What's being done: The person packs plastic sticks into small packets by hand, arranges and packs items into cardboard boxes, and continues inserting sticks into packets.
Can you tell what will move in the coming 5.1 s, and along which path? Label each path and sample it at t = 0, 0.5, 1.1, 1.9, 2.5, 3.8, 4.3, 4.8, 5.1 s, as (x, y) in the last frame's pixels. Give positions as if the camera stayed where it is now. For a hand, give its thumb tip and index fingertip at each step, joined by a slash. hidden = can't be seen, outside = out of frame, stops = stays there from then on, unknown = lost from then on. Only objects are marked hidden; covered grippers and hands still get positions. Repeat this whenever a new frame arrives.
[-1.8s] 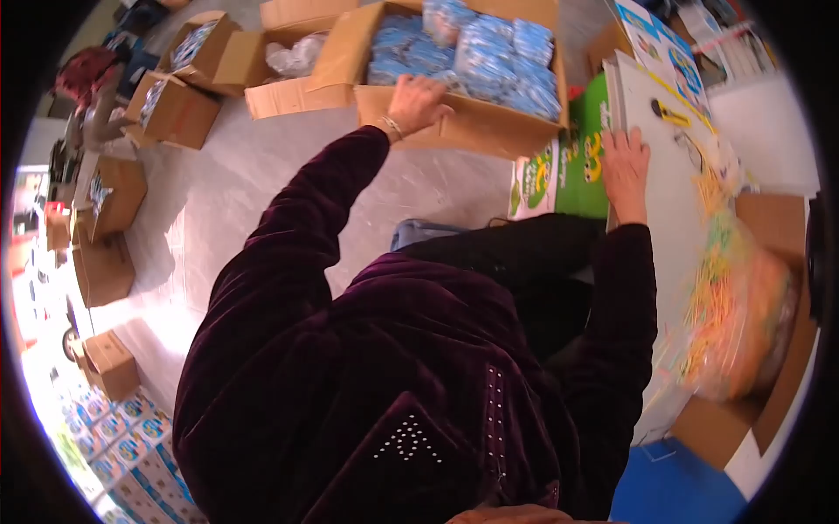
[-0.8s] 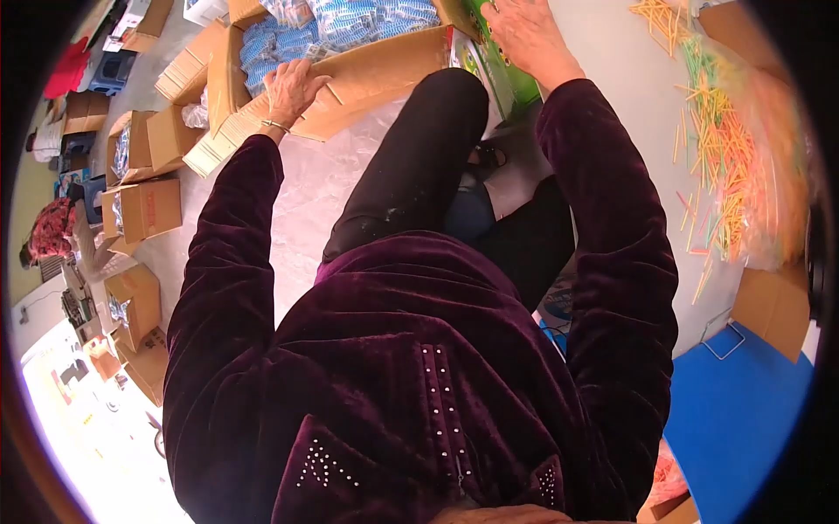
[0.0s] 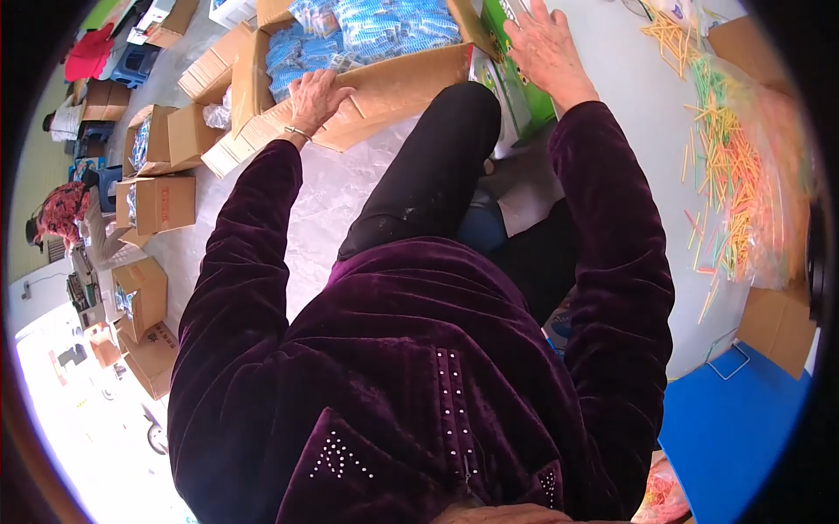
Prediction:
cardboard box full of blue packets: (361, 50) (363, 40) (369, 47) (364, 45) (363, 61) (353, 76) (353, 71) (333, 74) (328, 88)
left hand: (353, 90)/(334, 80) (350, 90)/(332, 85) (243, 69)/(235, 77) (218, 77)/(224, 74) (209, 116)/(216, 111) (223, 137)/(239, 140) (231, 147)/(238, 157) (223, 111)/(230, 125) (243, 136)/(249, 150)
right hand: (517, 46)/(517, 30) (512, 51)/(508, 24) (446, 2)/(462, 15) (475, 27)/(471, 38) (485, 34)/(483, 39) outside outside outside outside

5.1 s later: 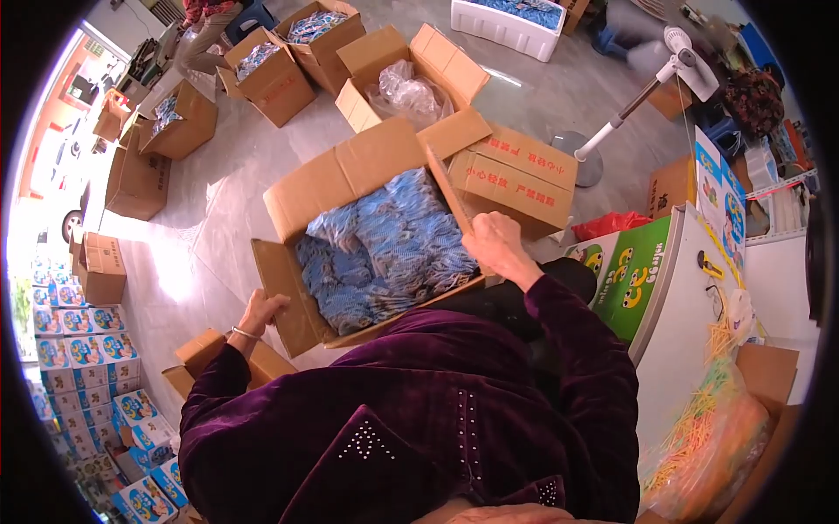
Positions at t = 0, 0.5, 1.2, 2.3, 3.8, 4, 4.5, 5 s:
cardboard box full of blue packets: (380, 246) (366, 259) (361, 243) (392, 249) stops
empty open cardboard box: (409, 94) (409, 94) (409, 94) (416, 98) (537, 129) (525, 125) stops
empty clear plastic bag: (409, 94) (409, 94) (409, 94) (409, 94) (409, 94) (486, 123) (512, 117) (575, 188)
left hand: (286, 297)/(285, 306) (296, 313)/(296, 317) (302, 292)/(301, 300) (436, 159)/(422, 143) (599, 171)/(597, 154) (508, 127)/(502, 82) (535, 106)/(555, 112) (616, 348)/(667, 330)
right hand: (469, 236)/(483, 238) (423, 216)/(432, 213) (413, 212)/(420, 211) (492, 242)/(500, 235) (608, 216)/(605, 213) (595, 228)/(600, 226) (588, 229)/(614, 219) (605, 308)/(626, 291)

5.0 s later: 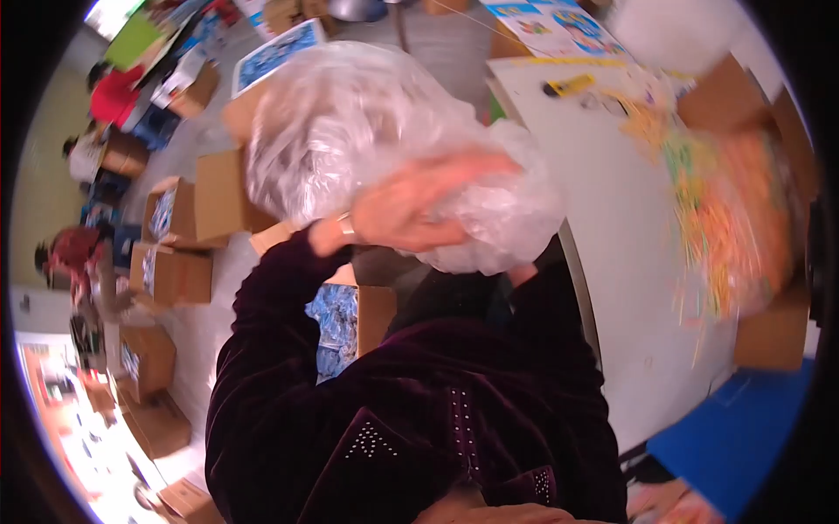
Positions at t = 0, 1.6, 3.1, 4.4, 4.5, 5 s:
empty open cardboard box: (249, 177) (328, 264) (353, 281) (386, 272) (385, 272) (387, 253)
left hand: (468, 236)/(501, 168) (371, 306)/(355, 277) (359, 236)/(339, 200) (373, 207)/(363, 197) (371, 207)/(361, 194) (379, 206)/(374, 175)
right hand: (477, 209)/(483, 176) (578, 503)/(593, 496) (410, 335)/(401, 307) (457, 258)/(465, 254) (457, 258)/(469, 253) (491, 359)/(510, 347)

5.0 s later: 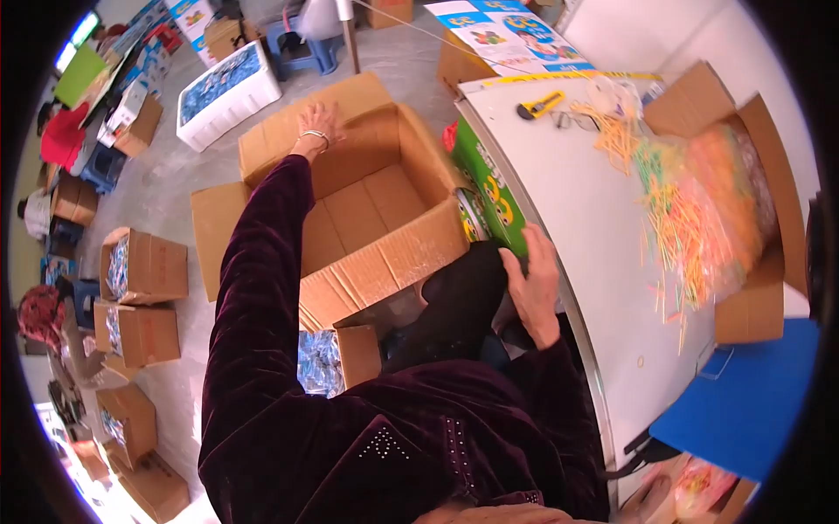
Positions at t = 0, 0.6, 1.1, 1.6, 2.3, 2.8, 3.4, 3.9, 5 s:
empty open cardboard box: (354, 203) (356, 209) (379, 216) (388, 186) stops
left hand: (343, 138)/(336, 106) (410, 253)/(402, 227) (459, 213)/(442, 189) (620, 122)/(609, 105) (660, 130)/(653, 119) (661, 93)/(646, 87) (653, 100)/(646, 99) (664, 90)/(661, 91) (649, 86)/(652, 91)
right hand: (508, 252)/(527, 228) (608, 354)/(625, 347) (605, 353)/(630, 344) (608, 350)/(627, 340) (605, 345)/(619, 335) (602, 347)/(620, 337) (599, 349)/(618, 342) (600, 348)/(618, 342) (607, 352)/(615, 342)

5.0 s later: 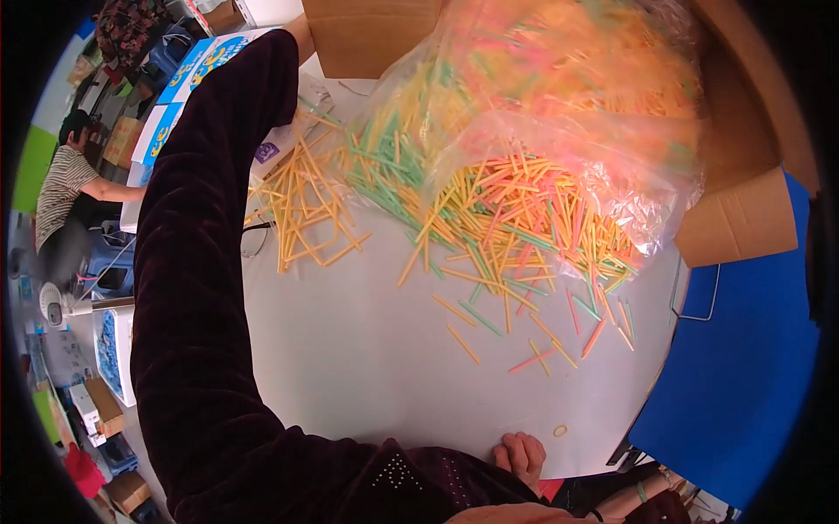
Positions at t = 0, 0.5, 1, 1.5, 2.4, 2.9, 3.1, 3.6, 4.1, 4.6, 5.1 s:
stack of blue and white packets: hidden hidden (149, 81) (308, 289) (518, 451) (494, 492) (514, 469) (554, 461) (562, 457) (581, 447) (575, 444)
pile of banded blue and white packets: hidden hidden (144, 137) (308, 314) (314, 323) stops
left hand: (332, 4)/(345, 2) outside (100, 129)/(132, 103) (265, 338)/(255, 292) (504, 475)/(503, 468) (561, 490)/(551, 475) (581, 453)/(548, 447) (600, 439)/(587, 428) (585, 449)/(577, 427) (584, 471)/(580, 453) (548, 448)/(550, 428)
right hand: (502, 448)/(500, 447) (503, 446)/(500, 445) (487, 464)/(503, 450) (489, 474)/(505, 465) (512, 471)/(492, 441) (500, 489)/(488, 470) (539, 475)/(517, 456) (627, 460)/(584, 453) (621, 456)/(588, 438) (594, 437)/(585, 423) (592, 461)/(582, 440)

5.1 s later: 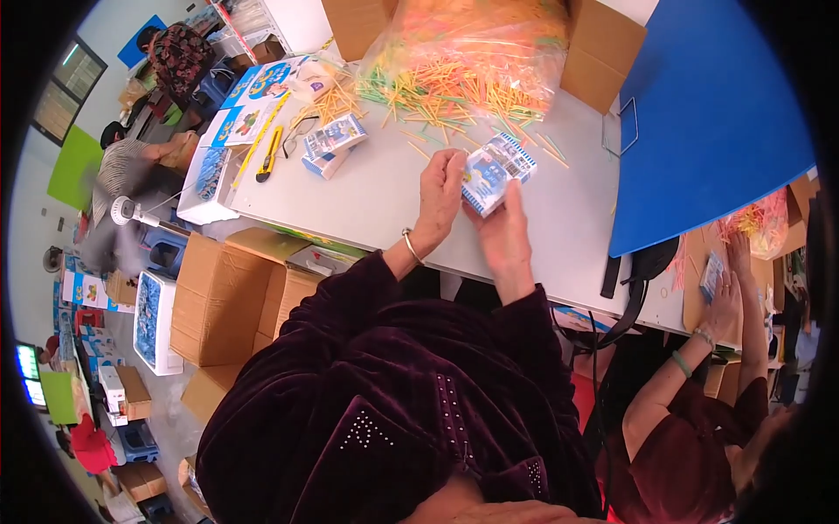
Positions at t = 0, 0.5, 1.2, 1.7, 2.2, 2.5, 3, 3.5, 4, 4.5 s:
stack of blue and white packets: (497, 173) (487, 193) (482, 223) (550, 195) (560, 195) (570, 199) (568, 195) stops
single blue and white packet: hidden hidden hidden hidden hidden hidden (565, 190) (506, 208) (497, 197) (487, 199)
left hand: (465, 161)/(469, 160) (473, 194)/(478, 183) (435, 183)/(436, 164) (547, 183)/(545, 183) (564, 165)/(567, 168) (567, 165)/(571, 153) (556, 174)/(557, 167) (496, 191)/(496, 187) (487, 178)/(488, 176) (483, 181)/(486, 177)
right hand: (516, 180)/(501, 168) (485, 204)/(481, 192) (497, 230)/(486, 216) (552, 204)/(560, 195) (571, 197)/(571, 188) (578, 197)/(586, 192) (573, 199)/(572, 193) (518, 203)/(519, 204) (505, 200)/(505, 201) (492, 195)/(500, 201)

